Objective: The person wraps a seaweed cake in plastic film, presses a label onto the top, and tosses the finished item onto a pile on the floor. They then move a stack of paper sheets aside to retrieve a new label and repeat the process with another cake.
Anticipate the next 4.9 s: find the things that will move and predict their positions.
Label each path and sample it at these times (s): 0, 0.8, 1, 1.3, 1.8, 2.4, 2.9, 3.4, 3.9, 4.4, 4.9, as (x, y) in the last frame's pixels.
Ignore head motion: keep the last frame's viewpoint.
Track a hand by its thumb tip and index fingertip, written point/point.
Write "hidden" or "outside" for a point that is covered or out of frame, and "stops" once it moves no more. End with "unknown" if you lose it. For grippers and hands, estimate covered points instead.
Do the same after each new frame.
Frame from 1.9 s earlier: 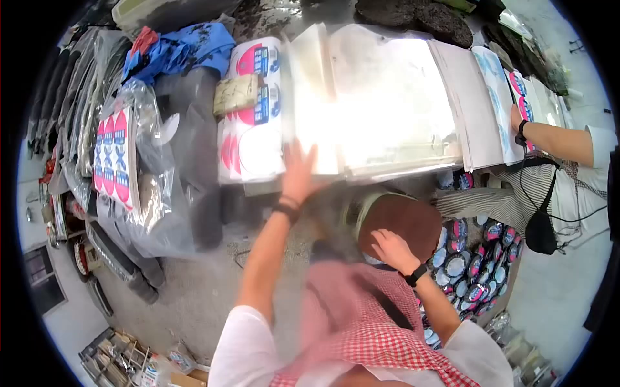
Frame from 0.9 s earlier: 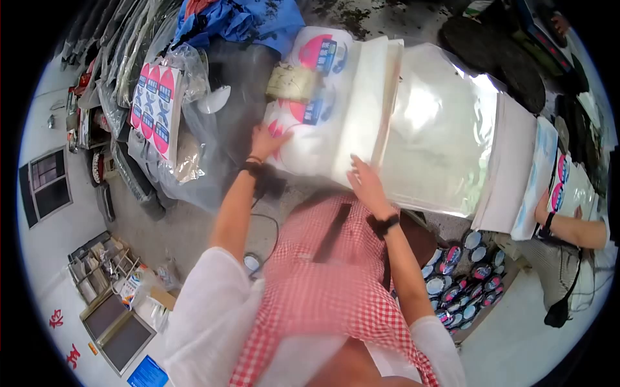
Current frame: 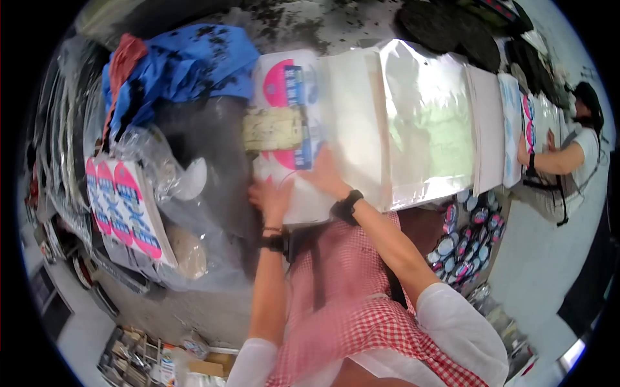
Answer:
left hand: (292, 182)/(251, 176) (320, 196)/(327, 178) (327, 183)/(331, 174) (404, 179)/(408, 172) (422, 171)/(426, 157) (473, 177)/(481, 160) (522, 130)/(524, 124) (518, 127)/(521, 118) (519, 128)/(523, 119) (519, 128)/(523, 120) (463, 231)/(455, 230)
right hand: (298, 172)/(324, 141) (415, 244)/(415, 235) (421, 246)/(421, 241) (460, 200)/(460, 196) (514, 135)/(522, 128) (512, 133)/(514, 121) (512, 136)/(512, 123) (517, 82)/(519, 76) (524, 85)/(529, 79) (528, 103)/(534, 94) (480, 223)/(477, 219)

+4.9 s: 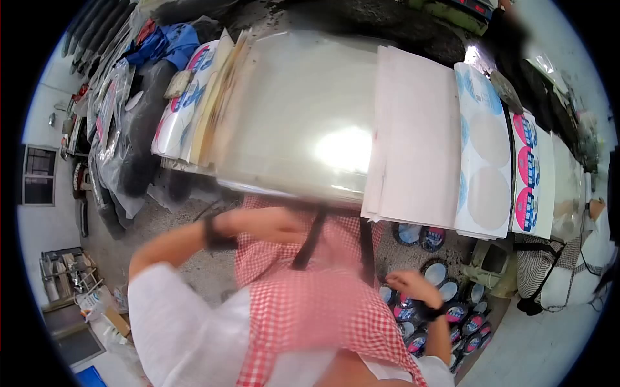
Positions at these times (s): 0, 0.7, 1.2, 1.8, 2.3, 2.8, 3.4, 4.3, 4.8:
stack of clear plastic film: (300, 118) (300, 118) (300, 118) (300, 118) (300, 118) (300, 118) (310, 128) (305, 129) (302, 133)
left hand: (299, 246)/(296, 244) (245, 246)/(241, 246) (245, 222)/(239, 221) (231, 216)/(236, 213) (265, 131)/(271, 114) (266, 154)/(270, 130) (262, 179)/(272, 149) (257, 157)/(263, 146) (225, 175)/(226, 172)
right hand: (392, 282)/(390, 277) (359, 256)/(360, 258) (364, 241)/(366, 244) (358, 251)/(362, 248) (317, 161)/(326, 133) (322, 187)/(323, 149) (327, 183)/(321, 152) (320, 168)/(319, 159) (320, 156)/(318, 151)

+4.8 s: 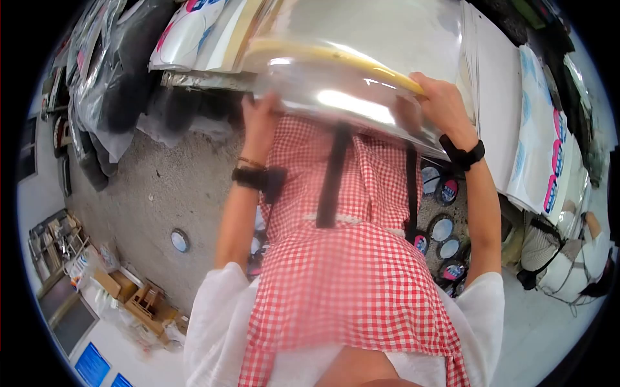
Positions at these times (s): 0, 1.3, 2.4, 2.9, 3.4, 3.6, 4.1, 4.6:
stack of pale pink paper sheets: (497, 104) (497, 104) (503, 104) (489, 112) (497, 127) (498, 122) (487, 113) (488, 115)
stack of clear plastic film: (368, 58) (388, 54) (434, 51) stops
left hand: (268, 93)/(261, 91) (282, 89)/(272, 56) (513, 115)/(502, 111) (496, 127)/(497, 121) (510, 131)/(513, 117) (511, 131)/(512, 112) (484, 121)/(487, 105) (484, 120)/(489, 113)
right hand: (417, 91)/(415, 84) (401, 110)/(403, 97) (507, 141)/(508, 126) (519, 184)/(525, 170) (520, 203)/(510, 194) (526, 203)/(517, 196) (526, 207)/(511, 203) (530, 210)/(515, 200)

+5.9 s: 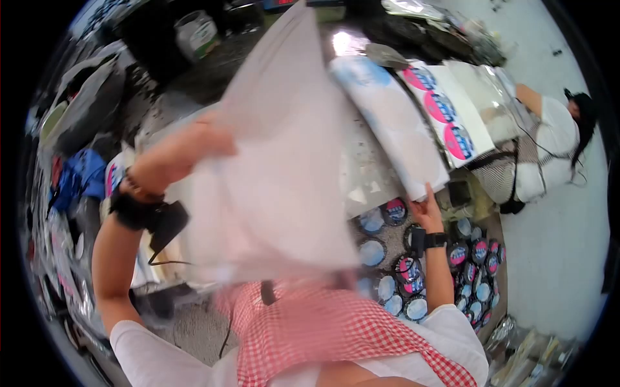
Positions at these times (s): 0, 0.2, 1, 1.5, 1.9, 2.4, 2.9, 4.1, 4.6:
stack of pale pink paper sheets: (276, 169) (214, 202) hidden (47, 213) (56, 220) (56, 205) stops
stack of light blue round label sheets: (395, 121) (395, 118) (399, 110) (408, 118) (401, 119) stops
round dark seaweed cake: hidden hidden hidden hidden hidden hidden (320, 59) (310, 55) (238, 181)
left hand: (230, 166)/(242, 146) (155, 233)/(150, 214) unknown
right hand: (427, 186)/(419, 185) (430, 185)/(421, 181) (439, 179)/(433, 179) (445, 182)/(438, 184) (434, 185)/(425, 186) (369, 251)/(362, 260) (342, 240)/(343, 247) (305, 62)/(292, 43) (236, 192)/(219, 180)

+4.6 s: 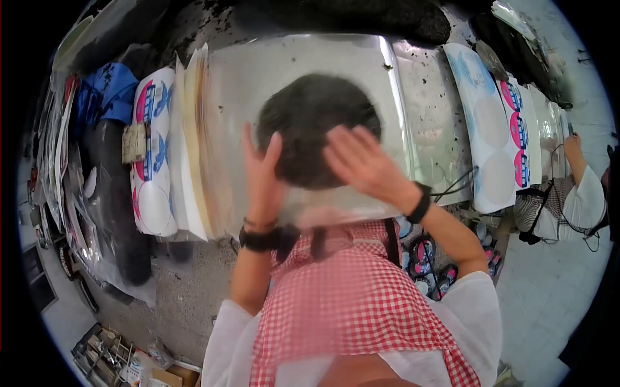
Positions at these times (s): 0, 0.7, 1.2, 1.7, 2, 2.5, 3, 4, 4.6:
stack of clear plastic film: (310, 131) (314, 132) (317, 126) (319, 131) (338, 130) (332, 132) (330, 126) (324, 130) (325, 136)
round dark seaweed cake: (319, 131) (273, 138) (273, 139) (286, 138) (314, 136) (297, 139) (305, 131) (308, 127) (321, 117)
left hand: (272, 141)/(253, 122) (254, 141)/(235, 126) (251, 141)/(231, 126) (261, 140)/(238, 124) (282, 137)/(259, 117) (277, 136)/(255, 119) (291, 134)/(268, 118) (292, 130)/(265, 113) (287, 183)/(280, 154)
right hand: (353, 161)/(338, 142) (385, 124)/(405, 124) (389, 127)/(394, 119) (399, 132)/(399, 122) (416, 135)/(417, 128) (415, 135)/(424, 130) (418, 131)/(431, 126) (410, 123)/(423, 105) (319, 163)/(315, 136)

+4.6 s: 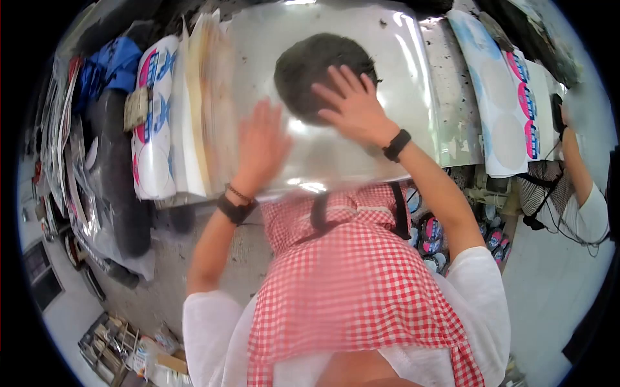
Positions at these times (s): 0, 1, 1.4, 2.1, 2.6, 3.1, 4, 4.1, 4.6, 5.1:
round dark seaweed cake: (325, 79) (328, 77) (329, 77) (334, 81) (331, 72) (329, 67) (328, 70) (327, 68) (327, 70) (334, 70)
single clear plastic film sheet: hidden (329, 111) (331, 100) (336, 85) (335, 70) (330, 66) (329, 68) (328, 67) (327, 70) (334, 70)
left hand: (288, 132)/(281, 103) (284, 171)/(278, 161) (290, 153)/(287, 152) (353, 111)/(326, 88) (335, 91)/(321, 67) (331, 91)/(327, 74) (336, 78)/(323, 53) (335, 84)/(324, 62) (334, 76)/(327, 52) (347, 75)/(351, 53)
right hand: (322, 112)/(317, 85) (324, 110)/(319, 84) (325, 110)/(320, 83) (352, 98)/(353, 95) (348, 96)/(349, 76) (337, 87)/(342, 70) (330, 83)/(326, 67) (331, 72)/(333, 52) (337, 70)/(334, 53) (338, 75)/(345, 50)

